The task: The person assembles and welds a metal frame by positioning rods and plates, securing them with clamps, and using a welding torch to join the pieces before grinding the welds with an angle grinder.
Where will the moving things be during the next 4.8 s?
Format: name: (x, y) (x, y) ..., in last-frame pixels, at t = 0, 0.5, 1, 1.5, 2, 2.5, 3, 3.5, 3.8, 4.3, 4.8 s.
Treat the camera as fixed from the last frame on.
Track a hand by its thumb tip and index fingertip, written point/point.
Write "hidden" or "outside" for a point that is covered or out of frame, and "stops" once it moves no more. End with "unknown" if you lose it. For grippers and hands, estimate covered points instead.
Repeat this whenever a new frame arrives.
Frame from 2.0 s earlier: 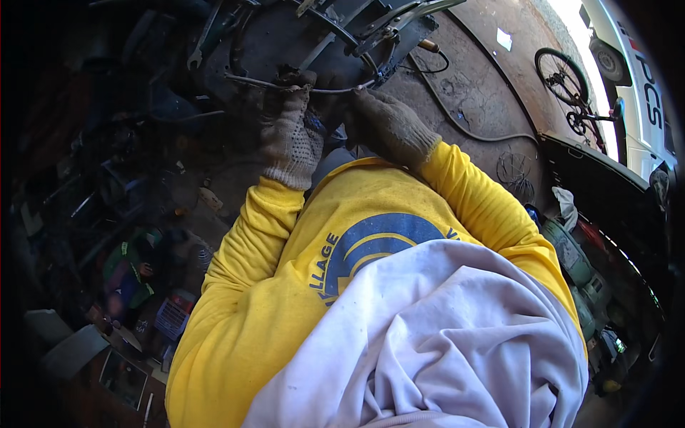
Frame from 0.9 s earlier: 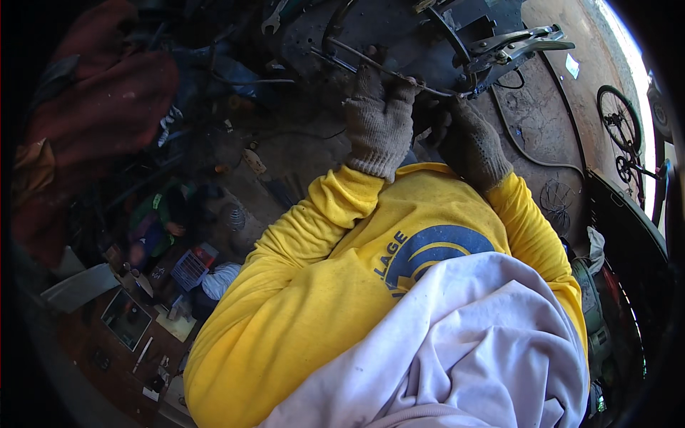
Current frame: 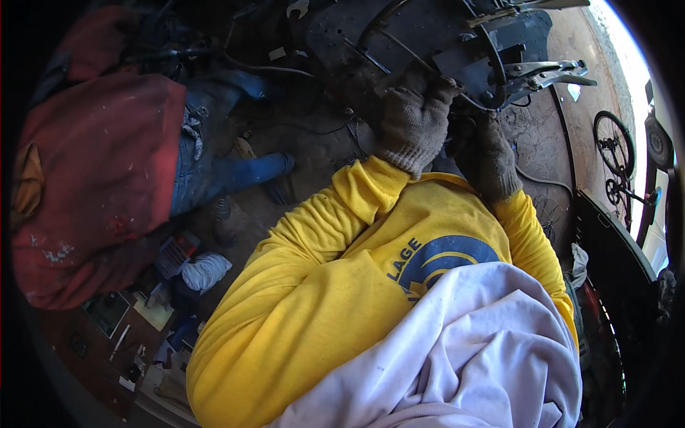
thin curved metal rod: (435, 73) (437, 95) (422, 93) (427, 95) (429, 96) (430, 94) (447, 87) (460, 85) (448, 88) (428, 94) (413, 91)
left hand: (451, 82)/(444, 81) (434, 95)/(434, 92) (421, 92)/(416, 77) (424, 97)/(417, 81) (421, 102)/(417, 84) (421, 94)/(416, 84) (461, 102)/(460, 105) (476, 104)/(468, 90) (469, 105)/(460, 93) (427, 94)/(416, 79) (401, 109)/(402, 74)
right hand: (464, 119)/(459, 113) (479, 124)/(456, 120) (443, 148)/(439, 118) (451, 144)/(453, 111) (467, 122)/(448, 118) (460, 127)/(445, 117) (485, 151)/(471, 135) (480, 150)/(476, 133) (505, 158)/(487, 150) (474, 213)/(467, 216) (470, 213)/(468, 215)

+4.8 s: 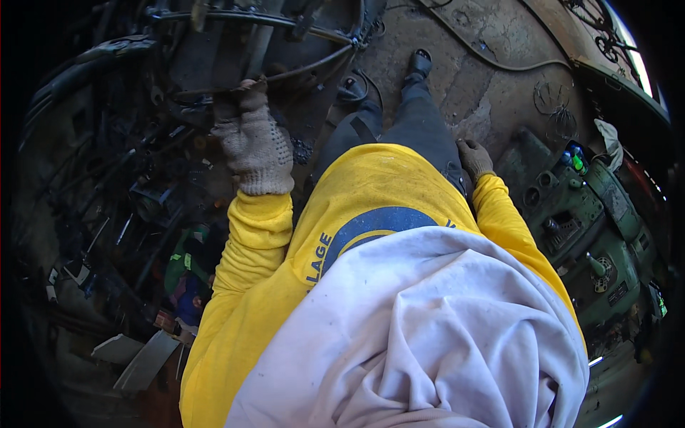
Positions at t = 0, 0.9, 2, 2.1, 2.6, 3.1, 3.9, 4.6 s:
thin curved metal rod: (265, 80) (291, 70) (275, 60) (275, 58) (259, 62) stops
welding electrode holder with electrode: hidden hidden (631, 139) (594, 168) (503, 187) (490, 187) stops
left hand: (266, 104)/(243, 76) (277, 69)/(277, 61) (271, 52)/(269, 51) (273, 60)/(264, 54) (252, 99)/(247, 58) stops

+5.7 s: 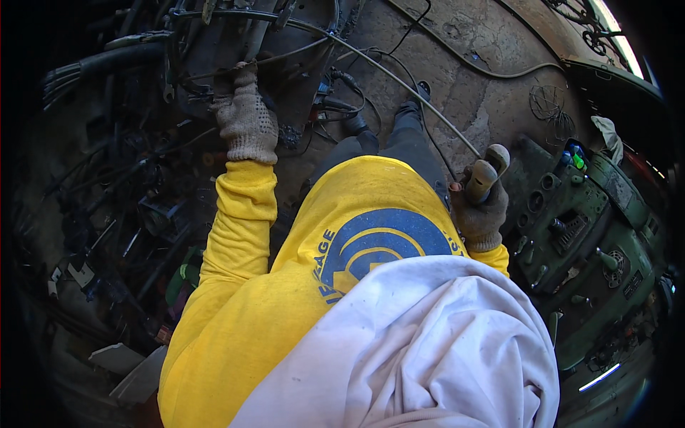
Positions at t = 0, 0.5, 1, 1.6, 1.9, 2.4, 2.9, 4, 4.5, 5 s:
welding electrode holder with electrode: (483, 179) (520, 95) (515, 85) (493, 88) (492, 85) (476, 90) (509, 76) (508, 69) (494, 175) (482, 170)
left hand: (254, 98)/(247, 60) (253, 65)/(254, 61) (261, 79)/(254, 55) (259, 62)/(255, 59) (263, 83)/(250, 51) (248, 87)/(233, 46) (264, 78)/(235, 67) (254, 63)/(236, 56) (256, 92)/(240, 60) (251, 104)/(241, 57)
right hand: (454, 181)/(471, 167) (483, 119)/(507, 106) (480, 117)/(503, 103) (472, 120)/(498, 102) (469, 115)/(492, 94) (465, 114)/(490, 99) (476, 108)/(519, 77) (472, 109)/(503, 90) (456, 184)/(472, 171) (448, 180)/(465, 167)

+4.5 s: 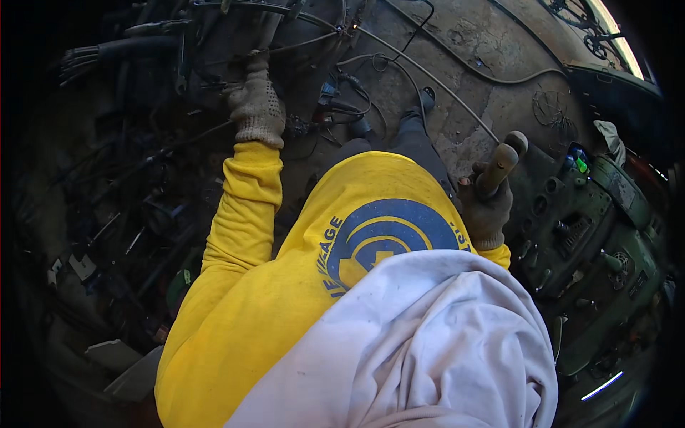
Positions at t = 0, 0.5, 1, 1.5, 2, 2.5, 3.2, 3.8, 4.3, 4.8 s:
welding electrode holder with electrode: (498, 169) (486, 164) (485, 161) (484, 158) (491, 162) (486, 158) (493, 160) (487, 158) stops
right hand: (462, 178)/(477, 166) (454, 174)/(470, 161) (454, 172)/(470, 156) (453, 174)/(467, 157) (454, 174)/(474, 152) (453, 174)/(474, 151) (457, 172)/(471, 159) (454, 175)/(473, 153) (454, 173)/(472, 150) (455, 172)/(467, 156)

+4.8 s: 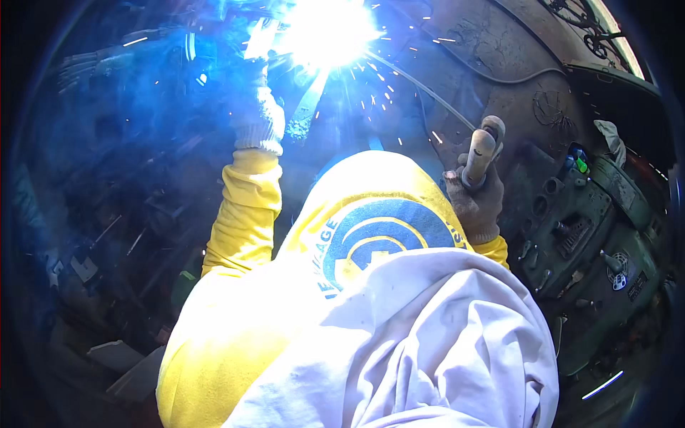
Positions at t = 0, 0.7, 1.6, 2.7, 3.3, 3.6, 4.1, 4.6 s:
thin curved metal rod: (270, 57) (277, 53) (280, 44) (276, 42) (264, 49) (276, 42) stops
welding electrode holder with electrode: (482, 155) (507, 169) (510, 112) (468, 76) (486, 72) (480, 73) stops
left hand: (266, 101)/(258, 62) (269, 93)/(250, 61) (285, 38)/(287, 33) (290, 38)/(293, 33) (270, 49)/(282, 37) (257, 44)/(281, 35) (261, 47)/(273, 38) (265, 46)/(287, 41)
right hand: (452, 174)/(463, 158) (464, 179)/(480, 167) (452, 140)/(466, 115) (431, 118)/(433, 89) (440, 113)/(444, 83) (426, 120)/(440, 93) (442, 114)/(444, 84) (443, 114)/(442, 82)

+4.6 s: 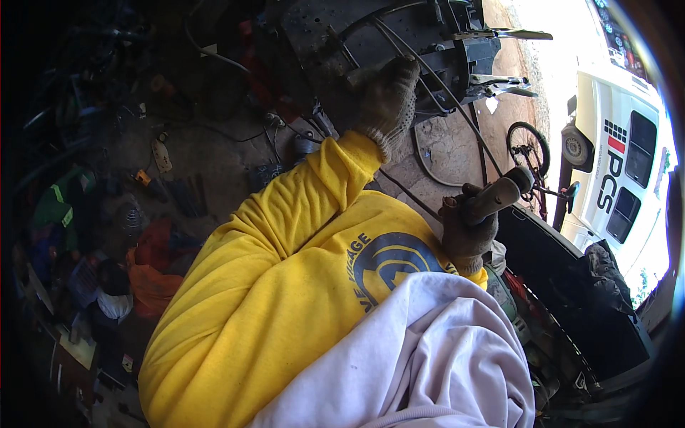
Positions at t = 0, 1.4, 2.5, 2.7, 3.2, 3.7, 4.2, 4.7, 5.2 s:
left hand: (412, 65)/(417, 75) (421, 81)/(413, 69) (411, 76)/(415, 74) (419, 79)/(413, 75) (410, 70)/(417, 70) (412, 72)/(414, 70) (411, 64)/(421, 69) (416, 67)/(419, 67) (418, 66)/(418, 66)
right hand: (450, 204)/(466, 187) (471, 204)/(467, 185) (442, 202)/(469, 183) (453, 204)/(469, 186) (448, 203)/(466, 186) (448, 202)/(465, 186) (448, 199)/(466, 185) (468, 202)/(470, 184) (451, 205)/(468, 186)

